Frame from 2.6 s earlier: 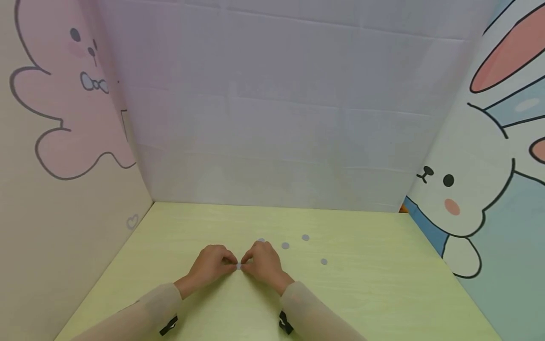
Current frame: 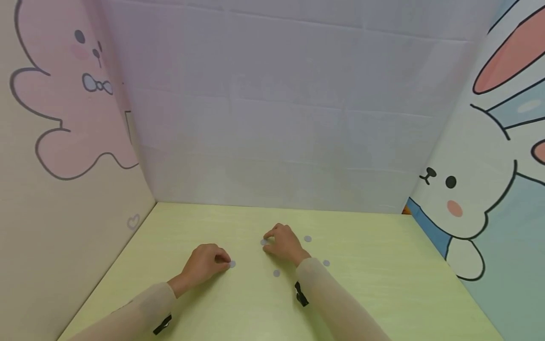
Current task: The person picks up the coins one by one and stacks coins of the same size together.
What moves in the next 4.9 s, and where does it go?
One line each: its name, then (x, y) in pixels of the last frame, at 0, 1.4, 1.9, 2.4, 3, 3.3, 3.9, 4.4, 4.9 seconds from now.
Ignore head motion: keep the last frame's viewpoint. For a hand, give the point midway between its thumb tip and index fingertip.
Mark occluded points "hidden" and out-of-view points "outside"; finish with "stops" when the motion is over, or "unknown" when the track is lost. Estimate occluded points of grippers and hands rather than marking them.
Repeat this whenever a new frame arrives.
silver coin: (264, 242) (262, 245) (261, 247) (260, 252) (253, 258) (249, 260) (238, 262) (234, 262) (232, 262)
right hand: (262, 244) (261, 246) (261, 249) (259, 253) (252, 259) (249, 260) (240, 261) (236, 263) (232, 262)

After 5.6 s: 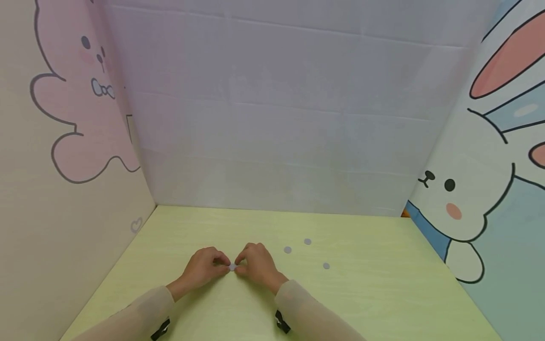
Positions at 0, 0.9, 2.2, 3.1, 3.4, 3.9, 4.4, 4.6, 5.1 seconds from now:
small silver coin: (277, 276) (277, 276) (277, 276) (277, 276) (277, 276) (276, 277) (275, 272) (274, 269) (270, 267)
right hand: (234, 267) (232, 267) (243, 261) (275, 272) (276, 276) (276, 277) (274, 272) (272, 270) (269, 267)

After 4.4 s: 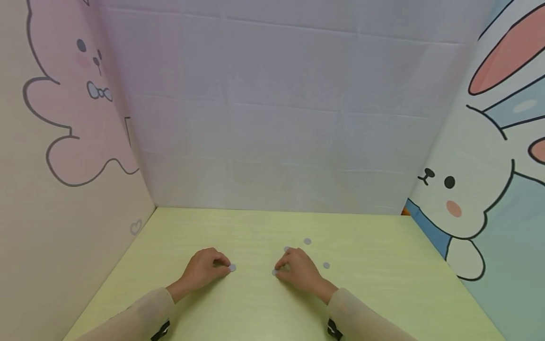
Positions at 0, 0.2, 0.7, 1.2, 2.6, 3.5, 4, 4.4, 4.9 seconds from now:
left hand: (229, 269) (229, 269) (229, 269) (228, 269) (253, 261) (264, 269) stops

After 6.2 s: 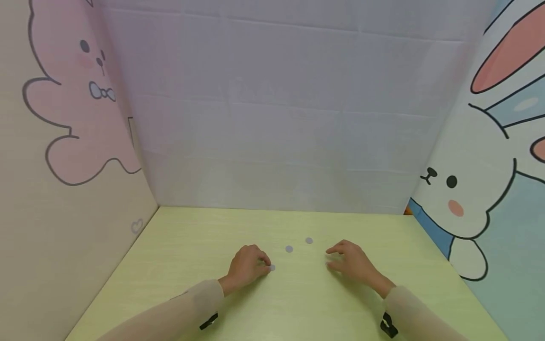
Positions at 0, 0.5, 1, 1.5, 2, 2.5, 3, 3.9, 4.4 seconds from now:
small silver coin: (328, 264) (328, 264) (328, 266) (327, 268) (326, 268) (311, 264) (298, 264) (276, 265) (272, 266)
right hand: (325, 259) (328, 265) (327, 265) (325, 267) (324, 268) (311, 265) (298, 264) (276, 266) (271, 265)

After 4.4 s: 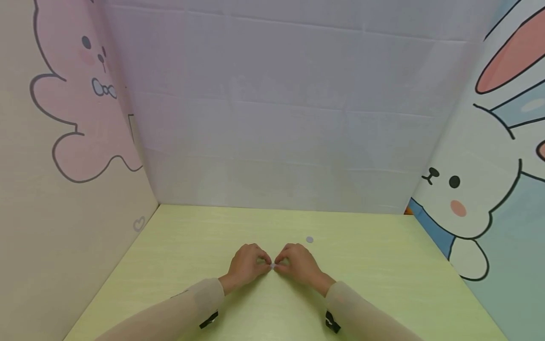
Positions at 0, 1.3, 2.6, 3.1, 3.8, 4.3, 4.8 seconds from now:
right hand: (273, 266) (273, 267) (272, 266) (277, 265) (292, 248) stops

